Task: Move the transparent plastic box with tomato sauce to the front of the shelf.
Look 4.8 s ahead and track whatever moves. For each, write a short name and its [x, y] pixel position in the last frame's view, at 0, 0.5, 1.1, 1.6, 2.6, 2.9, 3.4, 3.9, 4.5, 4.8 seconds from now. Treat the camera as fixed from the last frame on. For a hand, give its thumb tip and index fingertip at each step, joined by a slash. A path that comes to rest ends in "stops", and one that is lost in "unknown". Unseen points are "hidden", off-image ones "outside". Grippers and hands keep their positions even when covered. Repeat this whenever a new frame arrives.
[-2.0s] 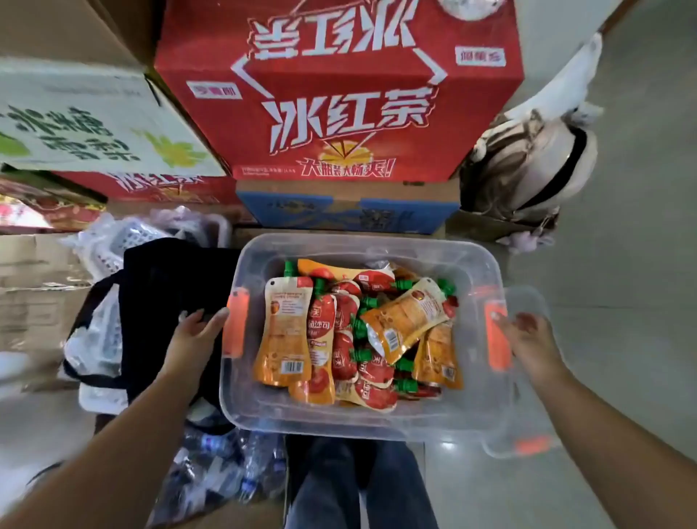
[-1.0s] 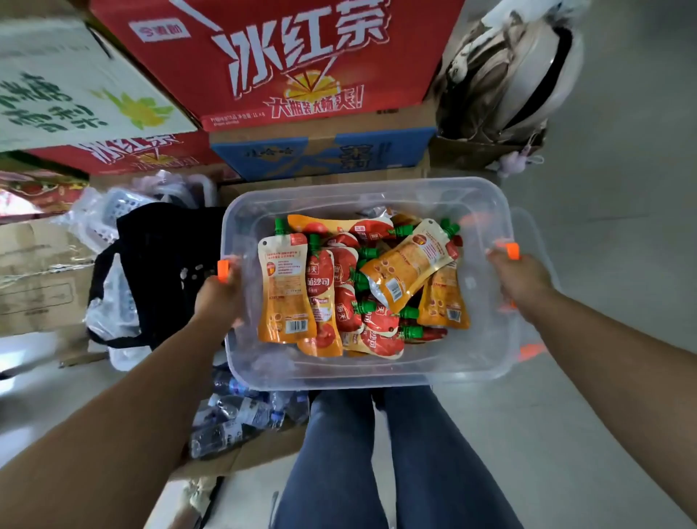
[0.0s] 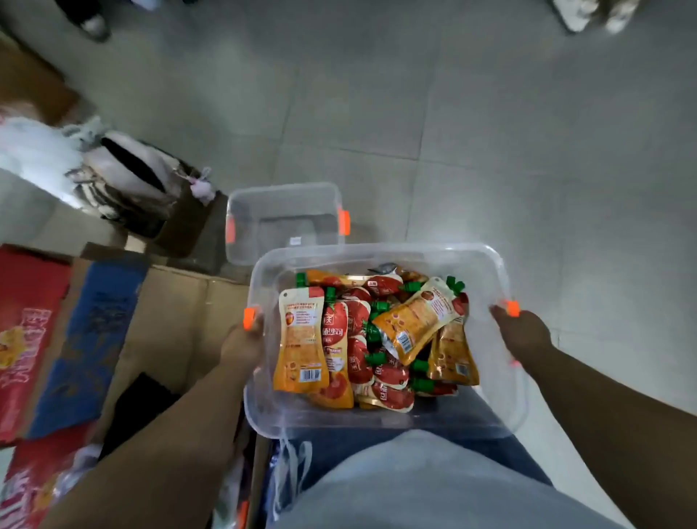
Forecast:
transparent plastic box with orange latches: [383, 340] [580, 304] outside outside outside outside outside outside outside outside
left hand: [260, 311]/[259, 336] [509, 201]/[479, 233] outside outside outside outside outside outside outside outside
right hand: [490, 301]/[497, 326] outside outside outside outside outside outside unknown

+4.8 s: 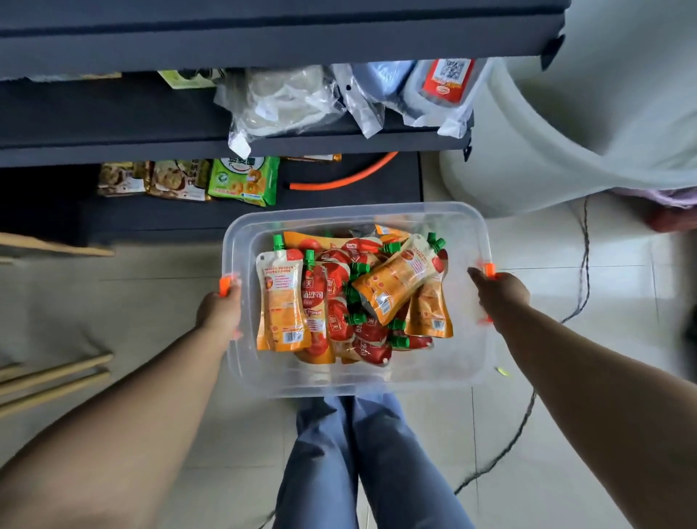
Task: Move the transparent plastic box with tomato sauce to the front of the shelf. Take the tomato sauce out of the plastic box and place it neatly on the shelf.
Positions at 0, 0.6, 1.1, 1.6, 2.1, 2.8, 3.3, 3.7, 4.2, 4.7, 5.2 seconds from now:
tomato sauce pouch with green cap: [395, 278] [395, 278] [402, 275] [425, 289] [340, 289] [282, 295] [249, 259] [196, 203] hidden hidden hidden
tomato sauce pouch with green cap: [334, 243] [334, 243] [334, 243] [334, 243] [334, 243] [342, 247] [339, 228] hidden hidden hidden hidden
left hand: [237, 275]/[238, 300] [259, 309]/[239, 287] [302, 368]/[299, 379] [314, 329]/[320, 329] [317, 245]/[374, 272] [283, 287]/[298, 290] [271, 267]/[263, 252] unknown
right hand: [469, 267]/[475, 292] [444, 261]/[479, 250] [378, 267]/[400, 286] [402, 290]/[421, 293] [350, 314]/[325, 305] [362, 246]/[369, 241] [362, 215]/[363, 202] unknown

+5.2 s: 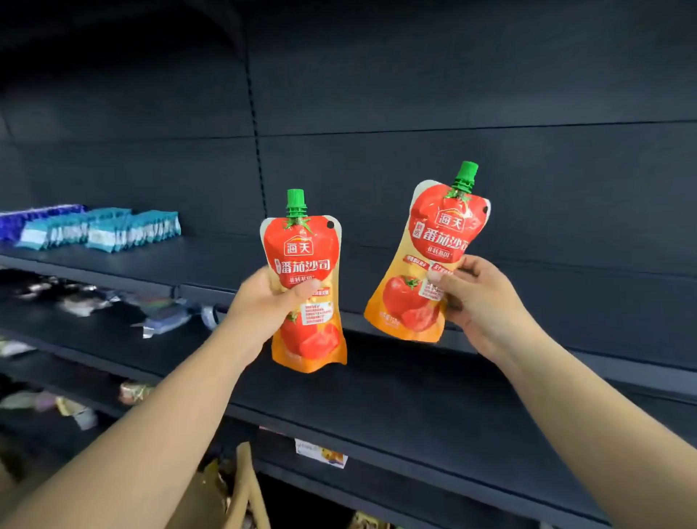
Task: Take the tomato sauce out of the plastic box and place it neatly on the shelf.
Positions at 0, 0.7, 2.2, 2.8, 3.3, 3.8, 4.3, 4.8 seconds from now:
tomato sauce pouch with green cap: [304, 289] [306, 235] [276, 218] stops
tomato sauce pouch with green cap: [431, 259] [367, 220] [332, 218] [333, 218] [330, 217] [336, 218] stops
left hand: [323, 279]/[308, 268] [316, 229]/[307, 219] [284, 237]/[268, 222] [284, 237]/[269, 222] [280, 232]/[278, 230] [384, 298]/[387, 304] outside outside
right hand: [427, 269]/[432, 260] [364, 227]/[366, 217] [327, 233]/[334, 229] [328, 242]/[339, 231] [340, 241]/[353, 234] [444, 322]/[446, 305] outside outside

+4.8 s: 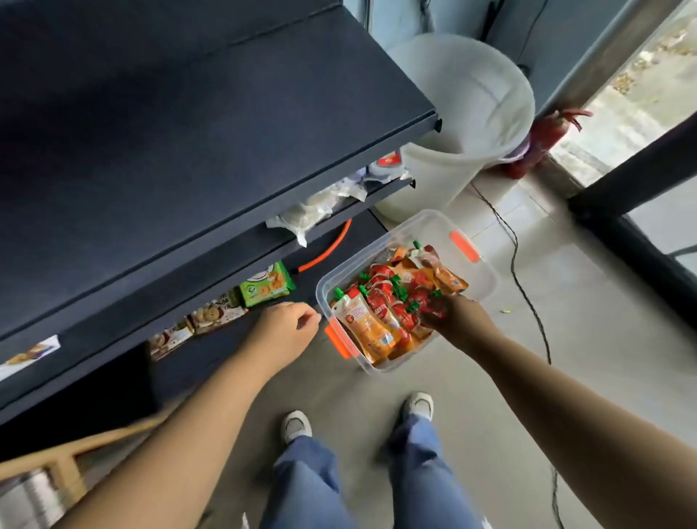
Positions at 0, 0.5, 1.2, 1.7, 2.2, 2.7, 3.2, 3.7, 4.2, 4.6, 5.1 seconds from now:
tomato sauce pouch with green cap: [364, 325] [368, 318] [378, 314] [365, 350] [352, 359] [334, 323] hidden hidden hidden outside outside
tomato sauce pouch with green cap: [387, 319] [387, 319] [387, 319] [387, 319] [383, 319] [396, 238] hidden hidden outside outside outside
left hand: [313, 308]/[315, 312] [350, 338]/[333, 342] [357, 317]/[352, 318] [374, 343]/[367, 341] [365, 353]/[352, 353] [349, 314]/[322, 310] unknown
right hand: [420, 311]/[421, 301] [384, 324]/[391, 329] [381, 319]/[379, 312] [394, 300]/[393, 309] [382, 318]/[385, 318] [407, 235]/[389, 240] unknown

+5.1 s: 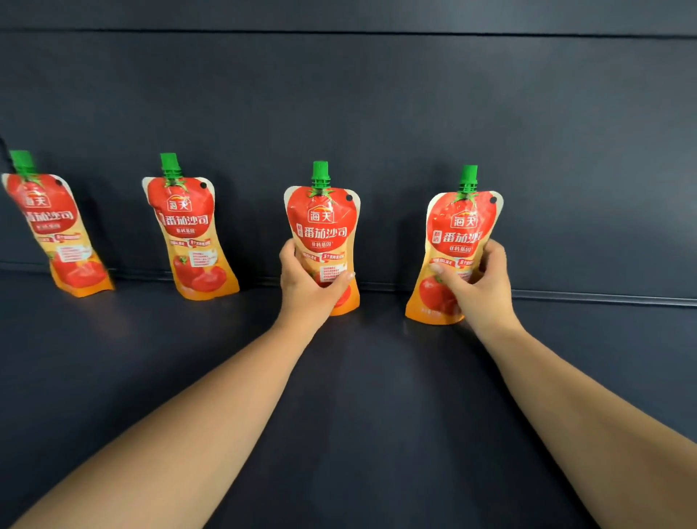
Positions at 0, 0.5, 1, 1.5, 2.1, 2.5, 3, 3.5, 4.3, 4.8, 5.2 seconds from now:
tomato sauce pouch with green cap: [323, 247] [326, 244] [329, 244] [334, 243] [341, 258] stops
tomato sauce pouch with green cap: [455, 254] [488, 248] [493, 245] [491, 243] [478, 251] stops
left hand: [349, 274]/[298, 236] [353, 279]/[305, 244] [359, 283]/[312, 246] [348, 291]/[305, 263] unknown
right hand: [431, 263]/[464, 239] [453, 283]/[492, 254] [458, 279]/[500, 254] [471, 281]/[523, 256] outside unknown

